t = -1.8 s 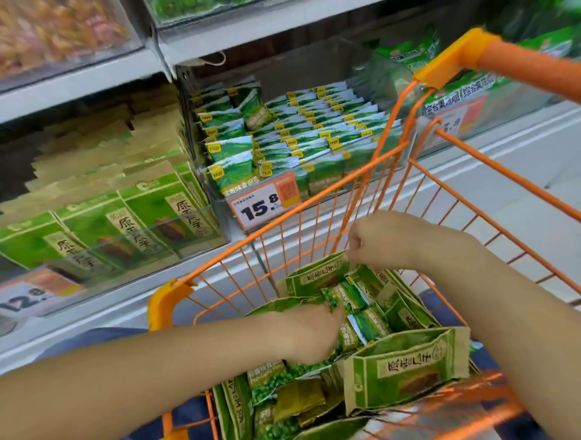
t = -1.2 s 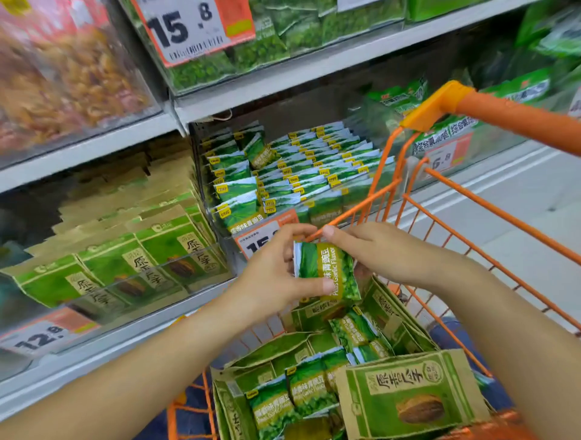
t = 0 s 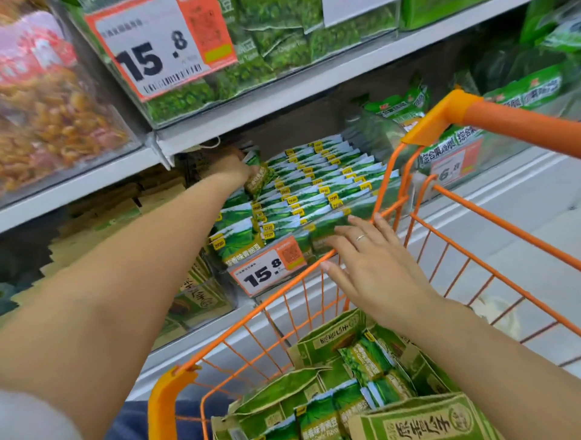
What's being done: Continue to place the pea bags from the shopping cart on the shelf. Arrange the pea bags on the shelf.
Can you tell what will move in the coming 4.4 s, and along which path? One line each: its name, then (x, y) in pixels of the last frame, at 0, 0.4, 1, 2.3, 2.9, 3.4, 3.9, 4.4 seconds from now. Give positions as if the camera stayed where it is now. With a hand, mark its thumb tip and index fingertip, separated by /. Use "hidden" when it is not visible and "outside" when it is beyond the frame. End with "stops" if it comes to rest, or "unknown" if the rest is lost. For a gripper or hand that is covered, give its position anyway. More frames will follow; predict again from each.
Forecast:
small green pea bag: (252, 171) (261, 167) (263, 165) (247, 181) (247, 181) (247, 181) hidden hidden
small green pea bag: (350, 403) (350, 403) (350, 403) (343, 421) (322, 384) (285, 260) (259, 165) (259, 173)
left hand: (260, 163)/(241, 152) (257, 165)/(249, 154) (252, 161)/(251, 145) (318, 409)/(348, 377) (323, 325)/(319, 336) (298, 264)/(292, 252) (256, 162)/(248, 142) (243, 167)/(246, 165)
right hand: (325, 260)/(334, 250) (324, 258)/(337, 251) (325, 257)/(338, 251) (349, 313)/(365, 313) (309, 330)/(316, 335) (314, 253)/(320, 258) (335, 255)/(341, 238) (333, 255)/(342, 241)

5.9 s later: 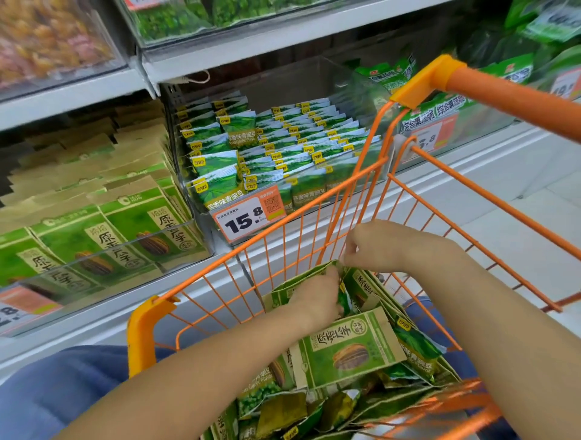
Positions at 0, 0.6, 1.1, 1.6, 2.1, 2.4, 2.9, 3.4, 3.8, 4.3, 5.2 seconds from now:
small green pea bag: (343, 295) (293, 240) (267, 134) (249, 129) (247, 129) (237, 129) (237, 129) (237, 129) (237, 129) hidden hidden
small green pea bag: (416, 343) (416, 343) (416, 343) (416, 343) (416, 343) (416, 343) (400, 316) (268, 222) (271, 175) (248, 134) (238, 125)
green and tan sunflower seed bag: (347, 348) (347, 348) (347, 348) (347, 348) (347, 348) (347, 348) (335, 341) (328, 329) stops
left hand: (343, 308)/(336, 275) (298, 242)/(292, 225) (266, 129)/(259, 120) (248, 125)/(239, 109) (241, 132)/(237, 121) (305, 176)/(306, 174) (300, 291)/(305, 293) (277, 229)/(270, 212) (273, 172)/(253, 182) (246, 124)/(235, 118) (285, 177)/(281, 173)
right hand: (337, 253)/(355, 257) (300, 256)/(326, 254) (305, 205)/(306, 216) (301, 221)/(296, 230) (288, 226)/(297, 231) (350, 252)/(368, 253) (403, 300)/(422, 301) (262, 206)/(272, 203) (292, 177)/(298, 173) (295, 216)/(299, 195) (310, 174)/(311, 180)

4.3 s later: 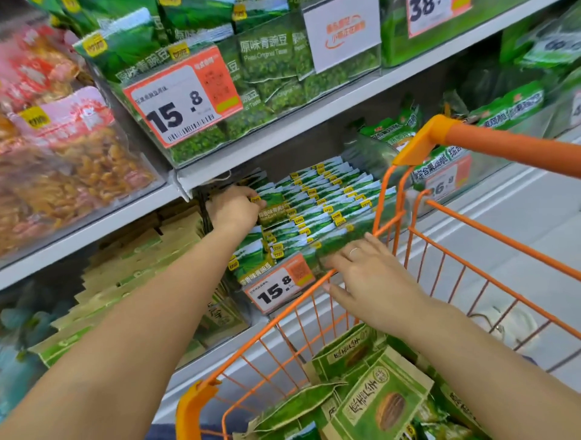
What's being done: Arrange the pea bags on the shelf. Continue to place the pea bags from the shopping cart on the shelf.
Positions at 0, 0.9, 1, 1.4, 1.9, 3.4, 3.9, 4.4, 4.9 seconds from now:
small green pea bag: hidden hidden hidden hidden outside (281, 213) (273, 208) (265, 204) (257, 200)
left hand: (267, 197)/(258, 194) (303, 257)/(300, 250) (321, 352)/(314, 341) outside/(298, 429) (308, 423)/(305, 395) (279, 210)/(266, 202) (272, 209)/(252, 211) (290, 208)/(286, 194) (335, 416)/(326, 402)
right hand: (321, 283)/(323, 260) (328, 247)/(330, 250) (329, 265)/(345, 284) outside outside (325, 273)/(319, 253) (324, 276)/(316, 254) (315, 274)/(312, 267) outside/(468, 432)

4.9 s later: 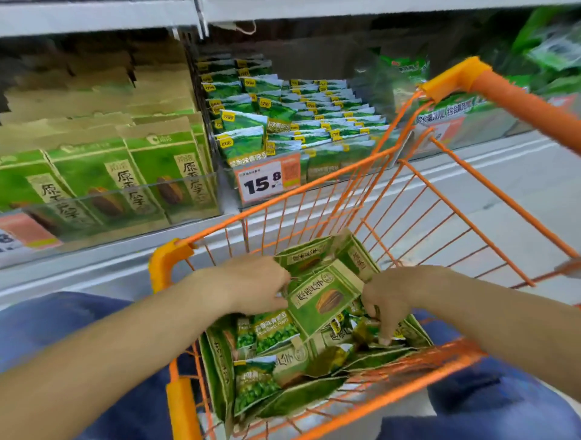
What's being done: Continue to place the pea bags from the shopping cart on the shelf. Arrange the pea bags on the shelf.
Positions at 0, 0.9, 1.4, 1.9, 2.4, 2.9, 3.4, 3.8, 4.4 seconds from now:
small green pea bag: (381, 334) (295, 179) (300, 167) (300, 97) (277, 106) (278, 115) (270, 110) stops
small green pea bag: (273, 327) (273, 327) (273, 327) (273, 327) (273, 327) (273, 327) (273, 327) (273, 342) (315, 218)
left hand: (295, 295)/(286, 287) (302, 191)/(296, 170) (308, 168)/(294, 146) (306, 94)/(294, 81) (277, 95)/(261, 88) (288, 95)/(279, 80) (261, 316)/(279, 305) (268, 339)/(270, 308) (317, 211)/(326, 208)
right hand: (379, 344)/(395, 316) (327, 149)/(331, 176) (303, 168)/(341, 178) (338, 155)/(334, 141) (332, 158)/(322, 149) (331, 155)/(324, 160) (310, 297)/(323, 301) (313, 258)/(331, 267) (319, 195)/(321, 200)

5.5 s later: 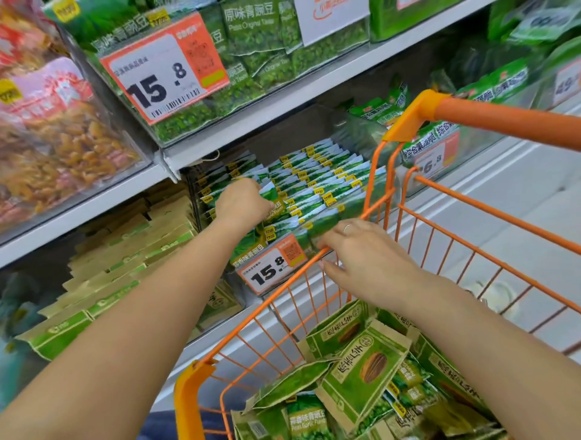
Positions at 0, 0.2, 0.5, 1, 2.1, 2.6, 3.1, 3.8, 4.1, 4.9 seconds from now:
small green pea bag: outside outside outside outside outside (299, 323) (290, 264) (270, 207) (255, 205) (279, 196)
left hand: (272, 203)/(256, 194) (272, 207)/(257, 201) (276, 198)/(256, 181) (293, 208)/(293, 189) outside (302, 299)/(290, 309) (286, 247)/(293, 257) (279, 202)/(262, 182) (259, 198)/(234, 191) (280, 191)/(270, 170)
right hand: (314, 254)/(310, 235) (314, 254)/(311, 236) (315, 253)/(312, 235) (322, 241)/(334, 252) (335, 331)/(350, 332) (306, 296)/(310, 302) (310, 252)/(327, 250) (315, 244)/(311, 243) (315, 249)/(309, 247) (314, 252)/(308, 251)

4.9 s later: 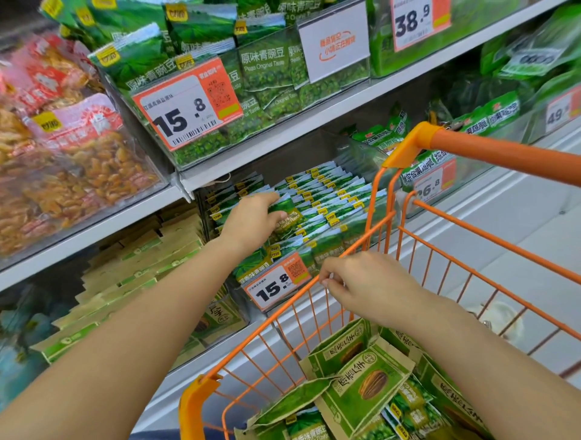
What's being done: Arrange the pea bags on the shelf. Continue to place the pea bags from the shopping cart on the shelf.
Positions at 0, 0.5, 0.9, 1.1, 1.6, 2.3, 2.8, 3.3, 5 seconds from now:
small green pea bag: (285, 216) (283, 230) (279, 232) (279, 232) (279, 232) (279, 232) (279, 232) (279, 232) hidden
small green pea bag: hidden hidden hidden hidden (417, 416) (417, 416) (409, 406) (296, 330) (280, 233)
left hand: (285, 211)/(276, 191) (286, 229)/(273, 211) (243, 236)/(240, 234) (237, 237)/(222, 242) (246, 232)/(231, 227) (318, 360)/(315, 359) (324, 383)/(312, 378) (297, 303)/(319, 318) (281, 228)/(275, 211)
right hand: (318, 270)/(311, 269) (318, 271)/(313, 272) (317, 276)/(314, 280) (318, 277)/(315, 280) (332, 279)/(336, 283) (412, 416)/(386, 363) (402, 390)/(400, 379) (305, 307)/(313, 308) (318, 278)/(331, 285)

